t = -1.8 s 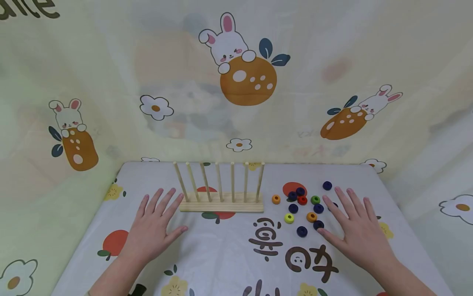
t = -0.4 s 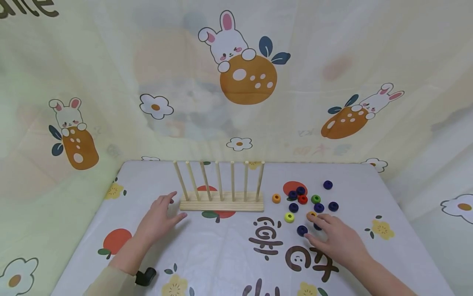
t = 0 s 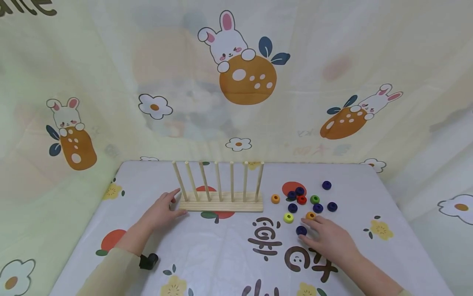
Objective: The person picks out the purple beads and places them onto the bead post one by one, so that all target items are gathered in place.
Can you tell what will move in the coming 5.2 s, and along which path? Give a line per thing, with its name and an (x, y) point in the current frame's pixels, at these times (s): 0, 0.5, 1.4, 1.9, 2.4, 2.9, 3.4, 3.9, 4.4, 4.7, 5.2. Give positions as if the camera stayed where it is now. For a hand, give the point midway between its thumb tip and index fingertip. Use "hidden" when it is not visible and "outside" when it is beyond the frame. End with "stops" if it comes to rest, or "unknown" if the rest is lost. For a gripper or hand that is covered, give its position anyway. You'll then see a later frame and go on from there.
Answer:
dark purple bead: (301, 230) (301, 231) (301, 223) (297, 204) (283, 177) (265, 160) (262, 162) (256, 200) stops
right hand: (305, 228) (305, 229) (304, 223) (303, 203) (288, 178) (271, 162) (266, 163) (267, 163) (278, 172) (290, 183) (315, 211)

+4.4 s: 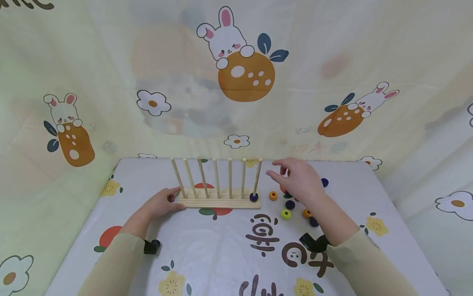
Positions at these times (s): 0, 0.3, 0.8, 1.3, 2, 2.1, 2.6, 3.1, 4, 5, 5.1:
dark purple bead: (313, 222) (313, 222) (313, 222) (313, 222) (315, 221) (315, 221) (316, 216) (309, 209) (282, 173) (263, 157) (262, 157)
right hand: (276, 169) (288, 180) (312, 208) (323, 220) (321, 222) (321, 223) (321, 220) (314, 210) (290, 176) (270, 160) (269, 160)

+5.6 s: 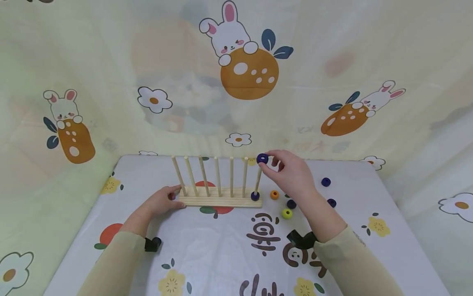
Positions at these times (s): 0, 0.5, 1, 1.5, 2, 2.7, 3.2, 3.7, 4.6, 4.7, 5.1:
dark purple bead: (262, 159) (256, 192) stops
dark purple bead: (291, 204) (291, 204) (291, 204) (291, 204) (291, 204) (291, 204) (291, 203) (292, 203) (296, 189) (294, 188) (289, 182)
right hand: (269, 160) (271, 161) (276, 166) (292, 177) (299, 197) (301, 204) (299, 204) (299, 203) (302, 191) (301, 189) (298, 183)

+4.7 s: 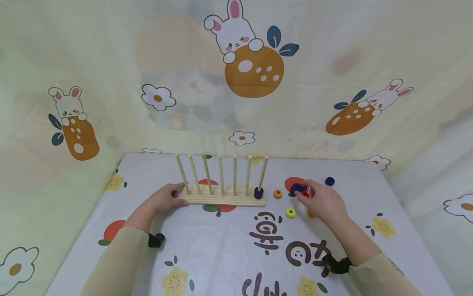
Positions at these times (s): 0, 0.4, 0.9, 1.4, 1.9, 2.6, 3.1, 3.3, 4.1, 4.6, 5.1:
dark purple bead: (298, 187) (293, 181) (287, 168) (274, 156) (268, 156) (265, 158) (259, 188) stops
right hand: (305, 189) (301, 183) (296, 171) (284, 160) (278, 159) (275, 160) (276, 160) (279, 161) (307, 177) (322, 192) (329, 202)

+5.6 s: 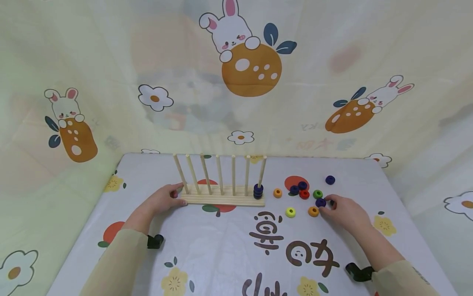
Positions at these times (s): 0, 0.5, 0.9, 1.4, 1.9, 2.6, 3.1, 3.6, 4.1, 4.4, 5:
dark purple bead: (321, 203) (321, 203) (321, 200) (320, 194) (308, 185) (285, 166) (270, 154) (266, 154) (263, 156) (259, 183) (259, 183)
right hand: (328, 204) (327, 205) (328, 202) (327, 197) (316, 188) (293, 169) (279, 157) (275, 157) (275, 160) (276, 162) (290, 168)

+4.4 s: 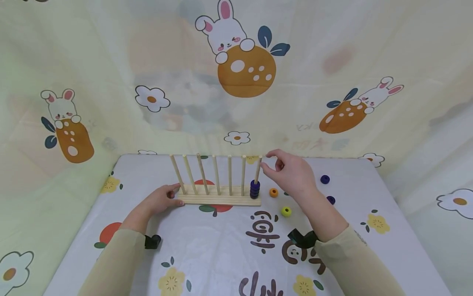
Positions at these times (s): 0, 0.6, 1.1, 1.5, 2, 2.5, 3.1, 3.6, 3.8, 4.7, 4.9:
dark purple bead: (330, 200) (330, 200) (330, 200) (330, 200) (330, 200) (329, 199) (329, 196) (322, 190) (314, 187) (280, 164) (270, 156)
right hand: (271, 161) (285, 168) (309, 176) (329, 188) (334, 199) (334, 201) (333, 198) (328, 192) (321, 189) (286, 166) (277, 160)

